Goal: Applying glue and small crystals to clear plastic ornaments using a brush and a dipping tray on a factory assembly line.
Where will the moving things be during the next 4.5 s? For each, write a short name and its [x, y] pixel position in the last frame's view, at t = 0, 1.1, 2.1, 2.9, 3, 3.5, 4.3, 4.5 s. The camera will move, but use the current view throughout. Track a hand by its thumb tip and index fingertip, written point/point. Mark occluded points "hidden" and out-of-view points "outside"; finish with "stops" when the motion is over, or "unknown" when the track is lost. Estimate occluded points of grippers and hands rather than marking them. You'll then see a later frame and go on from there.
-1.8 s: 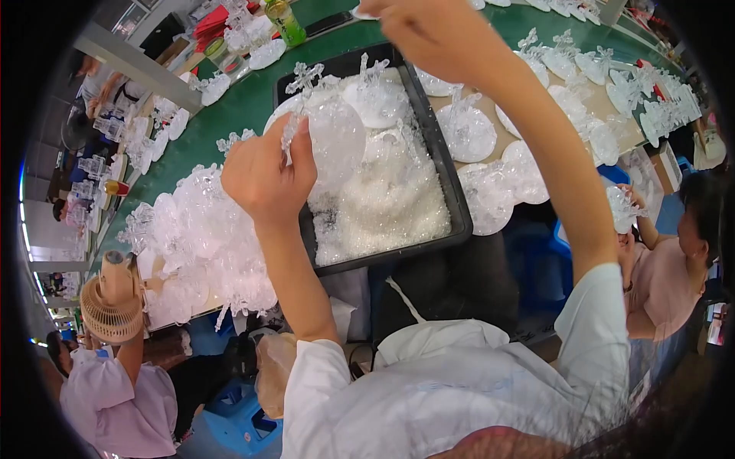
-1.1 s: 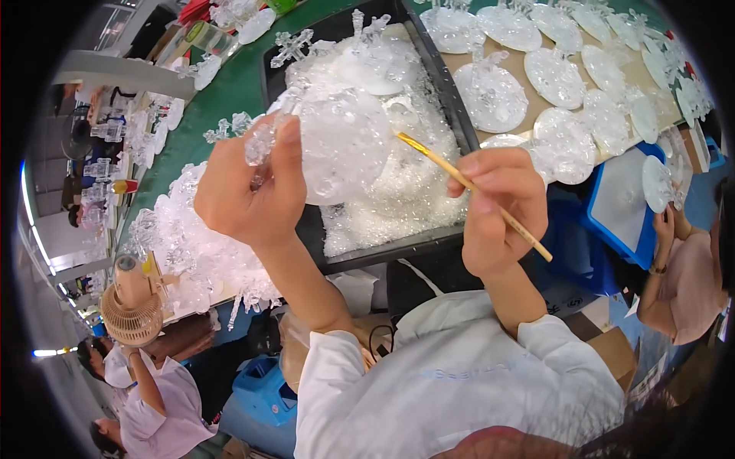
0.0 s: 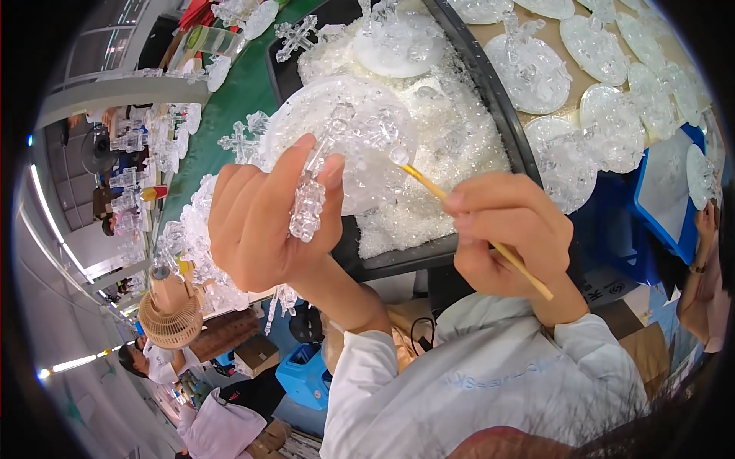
clear plastic cross ornament with round base: [338, 143] [340, 152] [315, 159] [308, 165] [309, 161] [312, 159] [319, 154] [317, 155]
thin wooden glue brush: [474, 228] [485, 224] [490, 223] [482, 225] [491, 234] [478, 230] stops
left hand: [322, 149]/[300, 134] [290, 162]/[266, 151] [225, 228]/[224, 217] [222, 226]/[236, 229] [226, 227]/[227, 234] [229, 217]/[250, 230] [262, 198]/[253, 193] [267, 198]/[250, 183]
right hand: [472, 217]/[466, 218] [493, 223]/[496, 222] [488, 236]/[493, 228] [484, 232]/[486, 227] [485, 234]/[487, 229] [473, 237]/[478, 231] [484, 232]/[486, 230] [488, 233]/[487, 233]

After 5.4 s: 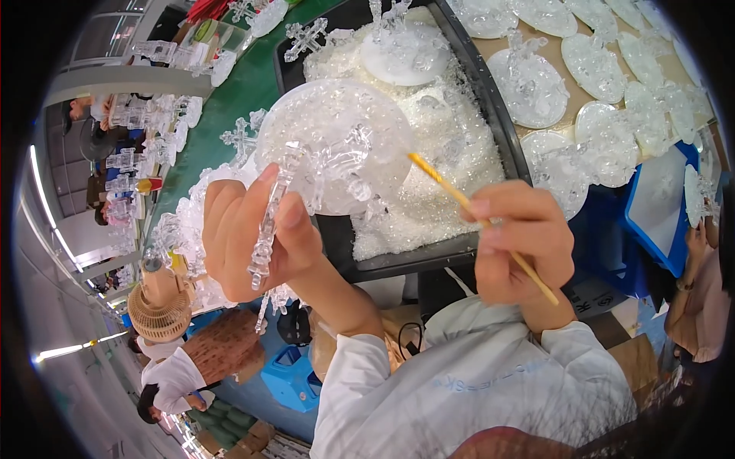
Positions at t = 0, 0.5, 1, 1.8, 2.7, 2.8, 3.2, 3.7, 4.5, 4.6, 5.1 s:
clear plastic cross ornament with round base: [323, 157] [299, 144] [377, 137] [450, 79] [427, 59] [478, 24] [386, 48] [419, 44] [348, 171] [344, 167] [347, 164]
thin wooden glue brush: [481, 226] [540, 258] [490, 261] [530, 176] [522, 144] [521, 142] [518, 131] [546, 110] [482, 229] [449, 243] [455, 245]
left hand: [286, 193]/[263, 170] [291, 158]/[268, 152] [426, 220]/[420, 186] [276, 123]/[269, 36] [360, 108]/[328, 50] [379, 115]/[339, 49] [489, 154]/[477, 144] [468, 154]/[449, 133] [276, 199]/[271, 187] [284, 199]/[273, 186] [299, 202]/[275, 189]
right hand: [491, 233]/[491, 232] [589, 270]/[567, 254] [462, 128]/[427, 118] [486, 48]/[483, 72] [452, 22]/[434, 25] [490, 19]/[465, 13] [493, 26]/[461, 12] [548, 30]/[512, 19] [479, 234]/[499, 230] [449, 235]/[461, 237] [449, 244]/[462, 245]

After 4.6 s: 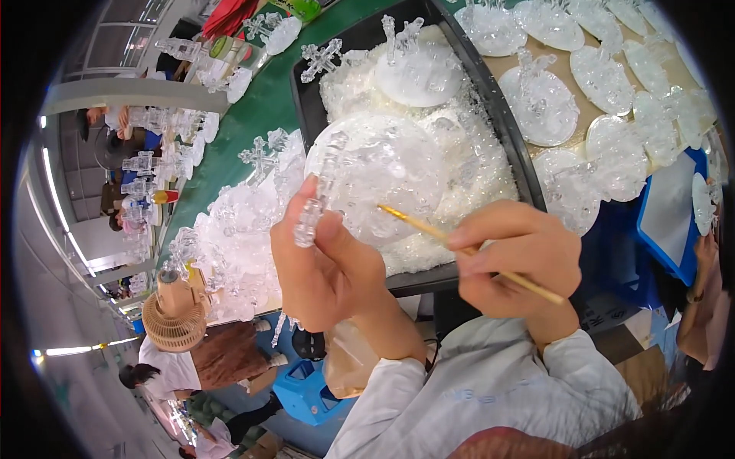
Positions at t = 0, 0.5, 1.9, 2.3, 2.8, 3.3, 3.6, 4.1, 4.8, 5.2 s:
clear plastic cross ornament with round base: [367, 178] [371, 176] [372, 178] [362, 175] [359, 177] [379, 201] [411, 217] [431, 241] [431, 211] [426, 201]
thin wooden glue brush: [470, 252] [476, 255] [449, 264] [440, 265] [447, 259] [545, 199] [520, 150] [571, 134] [545, 134] [535, 134]
left hand: [309, 208]/[297, 195] [325, 211]/[300, 199] [289, 220]/[307, 228] [289, 220]/[294, 223] [299, 222]/[279, 219] [302, 231]/[300, 221] [344, 189]/[320, 175] [352, 190]/[331, 179] [337, 185]/[322, 177] [329, 178]/[318, 172]
right hand: [470, 246]/[482, 247] [470, 254]/[483, 255] [450, 281]/[470, 282] [451, 285]/[471, 283] [442, 289]/[464, 282] [513, 321]/[513, 330] [469, 312]/[457, 259] [513, 236]/[513, 183] [528, 268]/[493, 232] [530, 260]/[507, 231]

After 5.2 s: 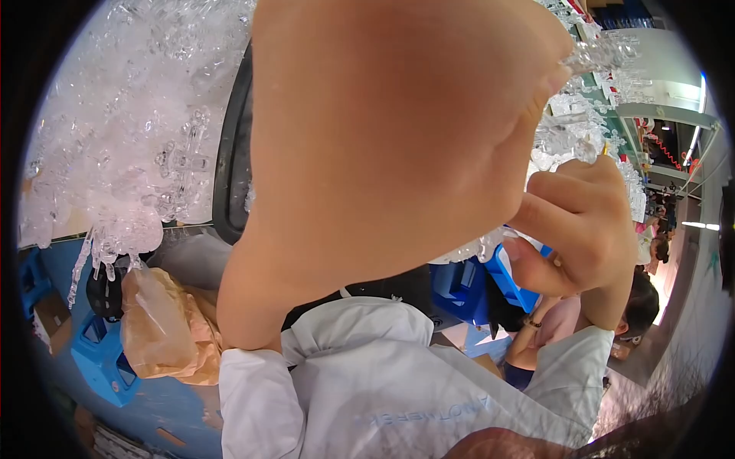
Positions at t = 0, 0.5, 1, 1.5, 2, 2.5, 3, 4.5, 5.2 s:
clear plastic cross ornament with round base: [557, 135] [562, 134] [565, 133] [563, 129] [566, 131] [459, 248] [456, 240] [474, 180] [484, 181]
thin wooden glue brush: [604, 151] [610, 149] [604, 149] [608, 145] [613, 143] [665, 207] [708, 312] [562, 248] [574, 218]
left hand: [398, 6]/outside outside outside outside outside [402, 10]/[387, 8] [398, 8]/[380, 12] [505, 28]/[496, 11] [513, 32]/[503, 18]
right hand: [520, 242]/[506, 206] [531, 240]/[515, 203] [528, 238]/[508, 206] [522, 235]/[511, 203] [529, 227]/[510, 200] [540, 202]/[528, 178] [720, 242]/[686, 129] [669, 330]/[666, 275] [684, 286]/[674, 230]

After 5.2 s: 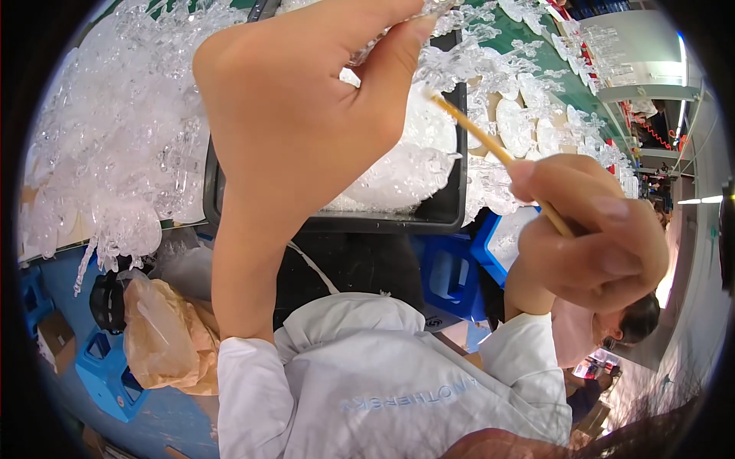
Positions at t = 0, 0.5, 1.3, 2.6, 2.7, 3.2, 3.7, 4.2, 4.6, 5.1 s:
clear plastic cross ornament with round base: [416, 143] [407, 122] [417, 86] [406, 74] [402, 71] [406, 77] [421, 74] [423, 67] [397, 63] [413, 67]
thin wooden glue brush: [505, 161] [502, 180] [521, 186] [462, 235] [457, 243] [454, 235] [505, 207] [499, 125] [480, 113] [477, 106]
left hand: [417, 17]/[408, 8] [399, 15]/outside [369, 31]/[358, 0] [347, 82]/[266, 34] [349, 80]/[260, 33] [361, 84]/[267, 32] [369, 56]/[284, 31] [357, 91]/[329, 52] [354, 180]/[340, 123] [385, 148]/[308, 71]
right hand: [649, 207]/[619, 151] [653, 203]/[615, 141] [643, 196]/[600, 140] [445, 259]/[499, 249] [444, 268]/[498, 261] [438, 265]/[480, 256] [491, 295]/[540, 291] [394, 164]/[429, 143] [381, 150]/[419, 138] [390, 154]/[422, 151]

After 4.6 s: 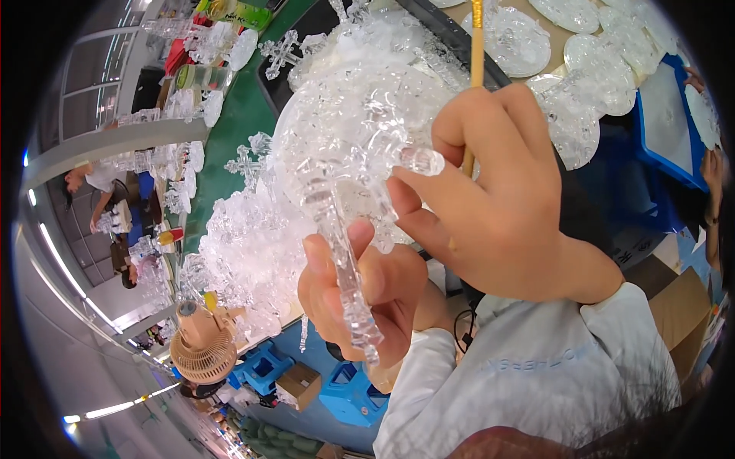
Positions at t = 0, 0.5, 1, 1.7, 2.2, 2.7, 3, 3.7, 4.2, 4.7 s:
clear plastic cross ornament with round base: [350, 166] [366, 146] [431, 142] [445, 195] [463, 186] [460, 181] [449, 171] [367, 114] [331, 126] [321, 131]
thin wooden glue brush: [475, 80] [469, 74] [499, 179] [503, 174] [532, 157] [494, 141] [508, 134] [527, 117] [508, 111] [464, 203]
left hand: [367, 276]/[312, 296] [357, 265]/[309, 244] [360, 119]/[332, 120] [431, 17]/[422, 1] outside [478, 2]/[469, 24] outside/[443, 11] [283, 81]/[263, 80] [234, 148]/[219, 158] [219, 160]/[206, 177]
right hand: [426, 189]/[430, 173] [436, 185]/[447, 174] [458, 175]/[447, 172] [460, 139]/[458, 125] [483, 118]/[480, 104] [478, 121]/[476, 122] [469, 109]/[470, 101] [481, 122]/[503, 129] [556, 191]/[535, 171] [514, 251]/[509, 232]

